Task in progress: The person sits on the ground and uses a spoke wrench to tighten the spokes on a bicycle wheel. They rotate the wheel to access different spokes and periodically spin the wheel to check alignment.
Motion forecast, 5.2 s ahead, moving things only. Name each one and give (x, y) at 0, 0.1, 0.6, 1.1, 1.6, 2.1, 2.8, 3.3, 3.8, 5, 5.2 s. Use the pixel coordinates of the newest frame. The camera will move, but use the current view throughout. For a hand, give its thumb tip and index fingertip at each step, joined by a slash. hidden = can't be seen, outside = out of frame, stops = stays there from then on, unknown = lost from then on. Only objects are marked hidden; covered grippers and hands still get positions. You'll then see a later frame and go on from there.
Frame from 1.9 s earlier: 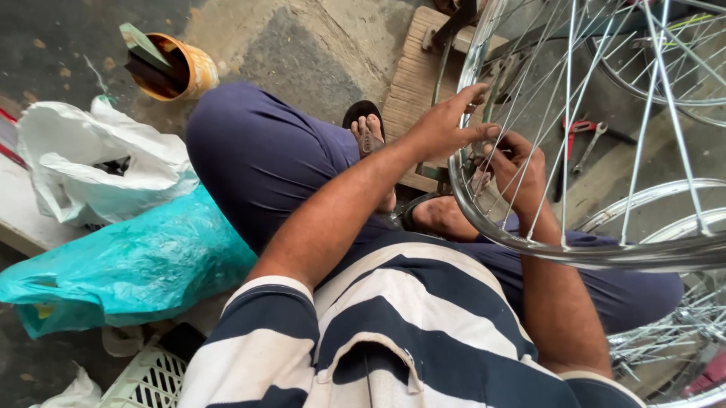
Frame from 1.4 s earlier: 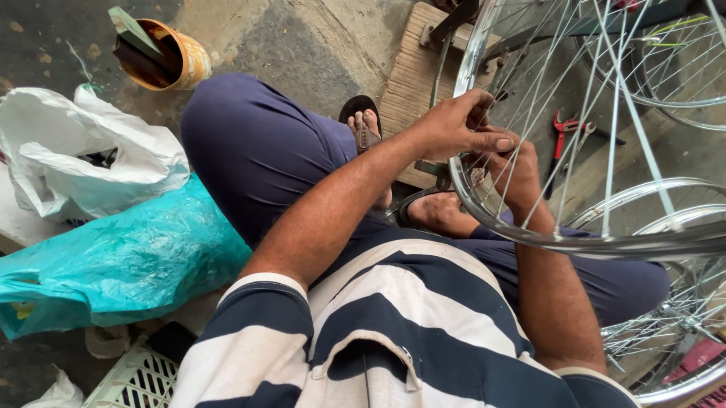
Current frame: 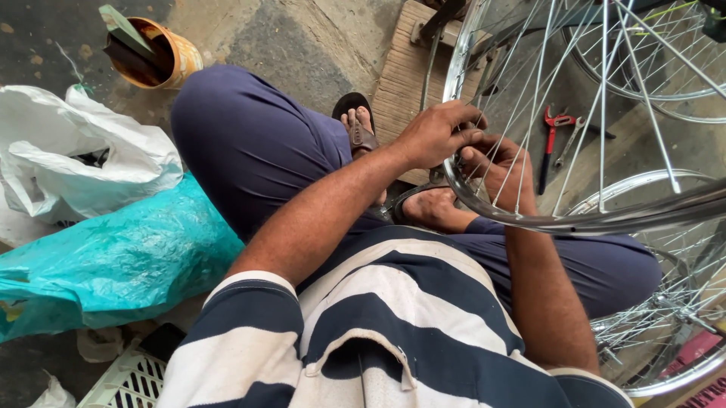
chrome spoked bicycle wheel: (590, 108) (589, 108) (595, 100) (614, 75) (624, 87) (599, 106) (603, 91) (606, 92) (613, 89) (590, 115) (590, 117)
small round metal spoke wrench: (463, 154) (462, 154) (475, 162) (496, 193) (481, 137) (465, 151) (467, 160) (465, 159) (481, 185) (461, 151) (463, 159)
left hand: (480, 135)/(480, 126) (480, 134)/(480, 126) (480, 151)/(465, 130) (481, 189)/(513, 179) (487, 144)/(497, 136) (469, 159)/(469, 137) (467, 176)/(474, 149) (475, 163)/(462, 141) (481, 202)/(500, 186) (473, 134)/(470, 120) (480, 138)/(472, 124)
right hand: (469, 150)/(468, 141) (472, 150)/(469, 141) (460, 182)/(464, 168) (497, 220)/(497, 214) (543, 231)/(564, 226) (469, 193)/(469, 189) (466, 204)/(470, 198) (466, 200)/(469, 196) (493, 227)/(499, 213) (468, 160)/(457, 145) (476, 157)/(468, 143)

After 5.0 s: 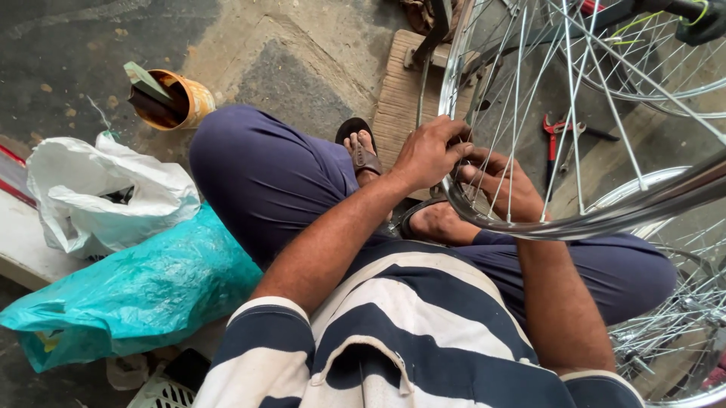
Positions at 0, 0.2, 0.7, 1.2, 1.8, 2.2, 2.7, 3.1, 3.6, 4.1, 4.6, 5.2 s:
chrome spoked bicycle wheel: (584, 113) (585, 115) (556, 131) (567, 137) (545, 115) (616, 136) (557, 153) (553, 155) (556, 155) (555, 156) (574, 151) (557, 153)
small round metal spoke wrench: (462, 162) (464, 170) (454, 173) (457, 176) (441, 176) (474, 152) (506, 156) (502, 160) (471, 174) (463, 180) (463, 176) (458, 175)
left hand: (470, 145)/(467, 132) (477, 148)/(468, 136) (464, 176)/(452, 154) (473, 179)/(449, 159) (444, 184)/(447, 162) (544, 260)/(545, 212) (438, 220)/(440, 204) (441, 219)/(442, 203) (441, 217)/(442, 202) (441, 217)/(442, 203) (484, 241)/(472, 206) (434, 206)/(432, 192)
right hand: (468, 170)/(457, 157) (476, 167)/(468, 154) (468, 219)/(468, 207) (465, 223)/(472, 208) (459, 177)/(452, 158) (466, 162)/(470, 142) (502, 164)/(511, 149) (500, 166)/(509, 152) (471, 172)/(467, 168) (465, 169)/(450, 186) (466, 167)/(453, 176) (471, 163)/(457, 170)

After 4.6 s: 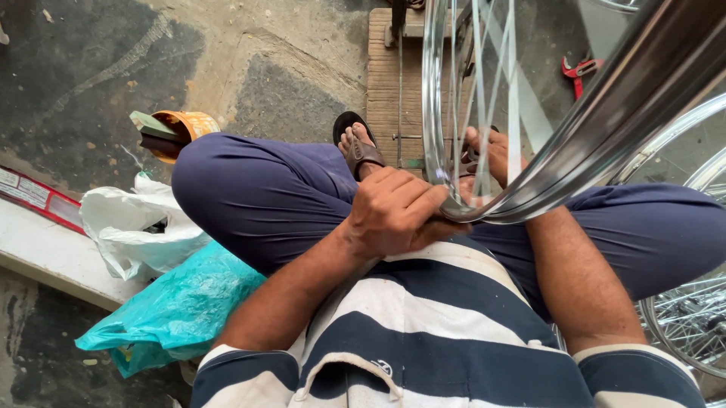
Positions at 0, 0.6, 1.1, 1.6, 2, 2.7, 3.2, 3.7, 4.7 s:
chrome spoked bicycle wheel: (556, 102) (560, 98) (558, 96) (537, 83) (541, 44) (548, 25) (538, 30) (547, 26) (554, 24)
small round metal spoke wrench: (470, 142) (468, 139) (470, 137) (483, 130) (463, 115) (445, 119) (460, 119) (447, 114) (436, 126)
left hand: (467, 224)/(446, 189) (428, 188)/(423, 173) (428, 189)/(428, 175) (442, 215)/(423, 204) (440, 73)/(426, 46) (444, 93)/(449, 76) (450, 100)/(443, 48) (442, 70)/(447, 51) (451, 75)/(454, 58)
right hand: (469, 131)/(461, 143) (478, 124)/(468, 133) (476, 127)/(468, 143) (491, 124)/(490, 117) (460, 110)/(459, 95) (443, 133)/(435, 112) (455, 114)/(453, 102) (441, 114)/(443, 95) (435, 131)/(426, 109)

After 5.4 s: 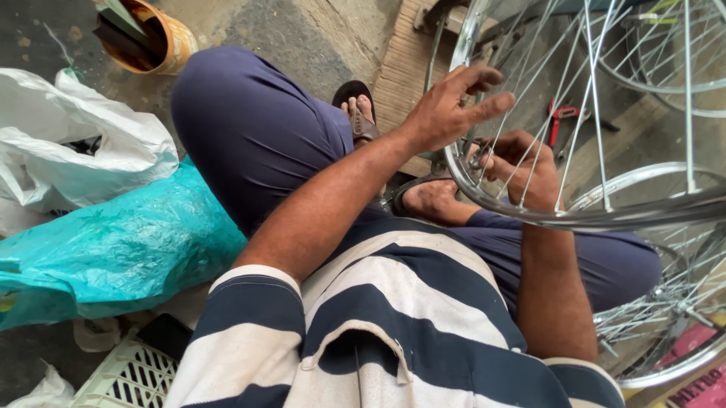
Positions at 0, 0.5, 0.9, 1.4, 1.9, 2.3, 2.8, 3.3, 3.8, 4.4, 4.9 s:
chrome spoked bicycle wheel: (590, 108) (589, 116) (588, 110) (596, 114) (599, 111) (593, 102) outside (574, 158) stops
small round metal spoke wrench: (482, 153) (472, 145) (468, 142) (470, 141) (469, 140) (452, 136) (483, 146) (512, 155) (506, 156) stops
left hand: (500, 110)/(496, 83) (502, 113)/(493, 84) (494, 112)/(486, 85) (499, 106)/(488, 81) (473, 144)/(480, 120) (451, 148)/(446, 125) (591, 147)/(587, 137) (441, 193)/(454, 176) (449, 204)/(461, 186) stops
right hand: (485, 157)/(482, 144) (467, 149)/(468, 135) (470, 147)/(476, 136) (474, 142)/(474, 126) (476, 150)/(476, 132) (465, 135)/(461, 132) (466, 127)/(470, 117) (516, 157)/(518, 154) (512, 155)/(521, 150) (514, 153)/(520, 149) (503, 154)/(510, 151)

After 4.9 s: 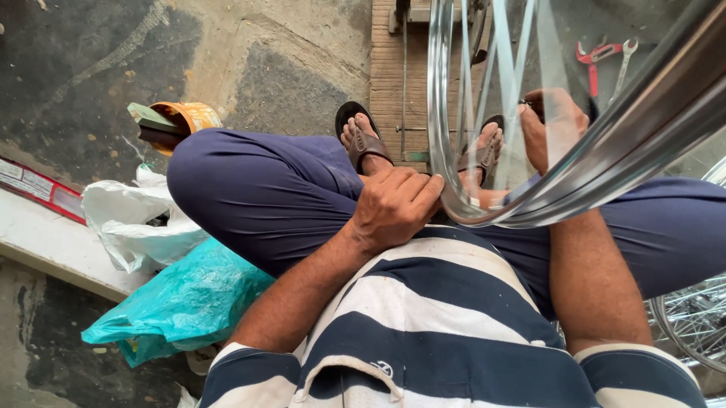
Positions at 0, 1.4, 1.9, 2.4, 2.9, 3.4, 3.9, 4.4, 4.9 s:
chrome spoked bicycle wheel: (567, 104) (566, 101) (573, 99) (568, 88) (585, 44) (589, 36) (604, 22) (590, 98) (574, 94)
small round metal spoke wrench: (523, 108) (515, 111) (514, 112) (512, 105) (470, 117) (454, 133) (457, 118) (489, 111) (522, 105)
left hand: (441, 196)/(437, 176) (444, 207)/(438, 190) (457, 217)/(450, 201) (440, 211)/(432, 190) (467, 85)/(467, 70) (464, 86)/(462, 76) (451, 82)/(448, 67) (469, 219)/(472, 213) (442, 197)/(443, 174)
right hand: (521, 106)/(531, 98) (517, 108)/(527, 100) (515, 106)/(523, 101) (513, 108)/(523, 98) (471, 117)/(469, 102) (449, 138)/(449, 111) (456, 131)/(454, 109) (522, 110)/(529, 97) (516, 106)/(528, 88)

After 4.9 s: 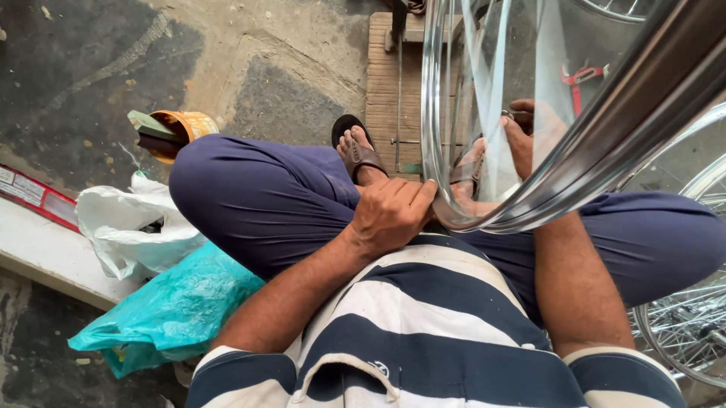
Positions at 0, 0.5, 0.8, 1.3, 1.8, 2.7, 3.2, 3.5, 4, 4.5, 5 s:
small round metal spoke wrench: (507, 117) (496, 123) (498, 125) (496, 124) (495, 125) (492, 127) (496, 121) (501, 119) (494, 121) (494, 121) (500, 119)
left hand: (431, 200)/(432, 178) (397, 136)/(388, 134) (391, 124)/(383, 131) (394, 143)/(390, 129) (388, 139)/(385, 122) (386, 148)/(387, 134) (485, 228)/(464, 213) (423, 193)/(428, 175) (435, 200)/(430, 182) stops
right hand: (501, 118)/(513, 102) (503, 118)/(516, 102) (502, 122)/(524, 114) (500, 123)/(518, 108) (496, 120)/(516, 112) (496, 120)/(514, 118) (497, 121)/(519, 113) (498, 115)/(516, 109) stops

